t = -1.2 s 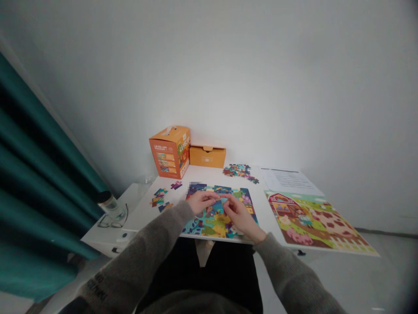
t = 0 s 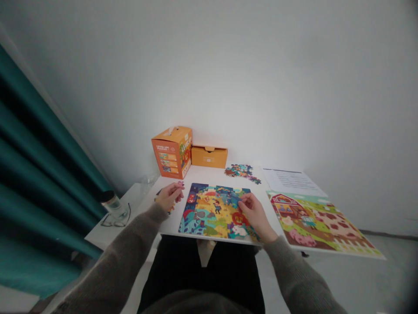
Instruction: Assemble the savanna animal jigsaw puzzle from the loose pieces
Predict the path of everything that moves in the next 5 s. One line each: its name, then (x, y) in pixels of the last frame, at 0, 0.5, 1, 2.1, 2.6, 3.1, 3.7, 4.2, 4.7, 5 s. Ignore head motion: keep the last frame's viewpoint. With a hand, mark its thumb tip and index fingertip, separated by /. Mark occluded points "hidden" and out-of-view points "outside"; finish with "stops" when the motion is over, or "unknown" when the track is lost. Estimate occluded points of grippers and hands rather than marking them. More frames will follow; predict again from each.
blue jigsaw piece: (233, 201) (218, 205) (220, 208) (215, 213) (214, 218) (217, 224) (211, 230) (226, 231) stops
left hand: (185, 190)/(184, 191) (215, 207)/(215, 201) (204, 203)/(205, 198) (211, 220)/(213, 204) (205, 221)/(208, 203) (202, 215)/(205, 211) (197, 230)/(200, 232) (198, 234)/(202, 231) (202, 230)/(205, 229) (221, 238)/(225, 229)
right hand: (238, 202)/(241, 199) (224, 208)/(226, 202) (224, 210)/(227, 208) (224, 213)/(223, 213) (224, 218)/(221, 216) (225, 222)/(224, 222) (219, 229)/(218, 229) (229, 228)/(228, 227) (242, 228)/(237, 227) (241, 237)/(235, 234)

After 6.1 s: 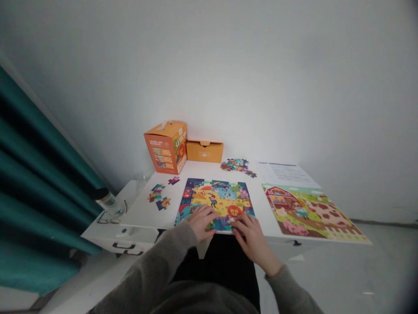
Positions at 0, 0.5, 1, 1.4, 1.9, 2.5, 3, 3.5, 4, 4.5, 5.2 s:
blue jigsaw piece: (221, 223) (221, 223) (221, 223) (222, 219) (222, 223) (218, 210) (237, 196) (234, 196) (227, 201) (230, 192) (228, 177)
left hand: (214, 230)/(221, 219) (213, 230)/(218, 221) (211, 223)/(214, 216) (217, 225)/(217, 223) (216, 222)/(219, 217) (206, 212)/(205, 213) (177, 197)/(177, 196) (203, 199)/(205, 198) (224, 200)/(222, 200) (229, 193)/(222, 196) (228, 179)/(222, 183)
right hand: (236, 229)/(230, 226) (236, 229)/(230, 226) (236, 230)/(230, 225) (228, 219)/(228, 210) (227, 225)/(225, 218) (223, 210)/(219, 202) (243, 193)/(241, 188) (241, 196)/(241, 197) (233, 200)/(233, 200) (235, 198)/(233, 189) (232, 186)/(230, 175)

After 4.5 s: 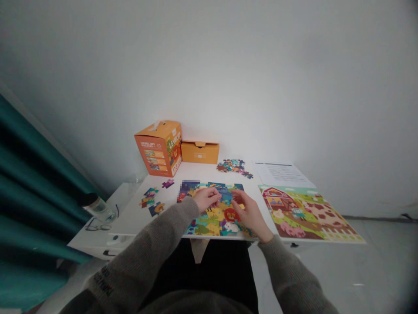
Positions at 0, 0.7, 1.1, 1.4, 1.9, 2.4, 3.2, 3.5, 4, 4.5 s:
blue jigsaw piece: (226, 198) (224, 182) (224, 182) (221, 185) (212, 186) (211, 186) (210, 185) (200, 184) stops
left hand: (226, 197)/(218, 200) (224, 183)/(218, 186) (217, 181)/(216, 183) (213, 190)/(217, 180) (202, 188)/(205, 179) (203, 188)/(206, 184) (197, 185)/(200, 179) (192, 186)/(195, 186) stops
right hand: (232, 202)/(230, 193) (228, 190)/(226, 179) (230, 188)/(227, 177) (226, 191)/(225, 181) (218, 190)/(215, 186) (219, 191)/(215, 190) (220, 189)/(215, 186) (209, 188)/(205, 185) (204, 188)/(200, 185) (207, 187)/(202, 184)

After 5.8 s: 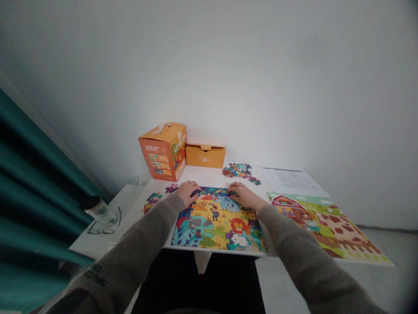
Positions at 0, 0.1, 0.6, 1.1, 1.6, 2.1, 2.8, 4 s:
left hand: (199, 193)/(202, 192) (200, 194)/(202, 192) (198, 195)/(202, 193) (197, 195)/(202, 193) (197, 196)/(202, 193) (197, 196)/(202, 193) (199, 197)/(201, 193) (209, 199)/(208, 191)
right hand: (231, 196)/(227, 192) (231, 196)/(227, 193) (211, 196)/(207, 191) (208, 196)/(204, 189) (206, 196)/(202, 187) (207, 195)/(204, 187) (218, 190)/(215, 188) (231, 198)/(226, 192)

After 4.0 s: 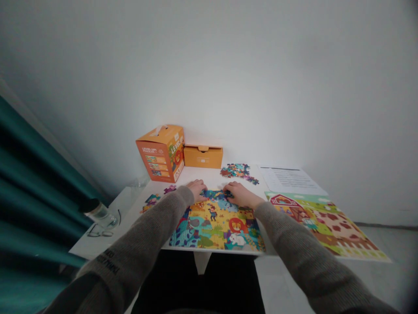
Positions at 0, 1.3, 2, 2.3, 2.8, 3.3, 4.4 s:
blue jigsaw piece: (213, 194) (219, 194) (223, 193) stops
left hand: (207, 199)/(206, 192) (212, 200)/(214, 196) (214, 199)/(216, 195) (219, 198)/(221, 194) (226, 199)/(226, 193) (231, 197)/(230, 194) (234, 197)/(235, 194)
right hand: (229, 199)/(224, 193) (231, 201)/(222, 198) (251, 200)/(242, 200) (252, 202)/(243, 201) (247, 201)/(244, 201) (248, 201)/(243, 200) (249, 202)/(240, 195)

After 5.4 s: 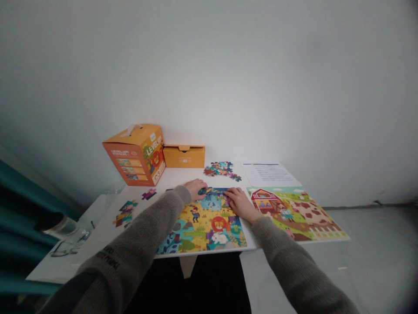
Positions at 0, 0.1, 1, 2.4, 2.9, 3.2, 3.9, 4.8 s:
left hand: (204, 195)/(206, 192) (205, 196)/(209, 191) (205, 196)/(211, 192) (202, 196)/(206, 193) (172, 187)/(174, 185) (149, 196)/(151, 196) (132, 233)/(134, 225) (135, 229)/(138, 221)
right hand: (231, 200)/(222, 193) (231, 200)/(222, 193) (231, 200)/(222, 193) (238, 194)/(230, 188) (238, 193)/(232, 191) (235, 193)/(231, 192) stops

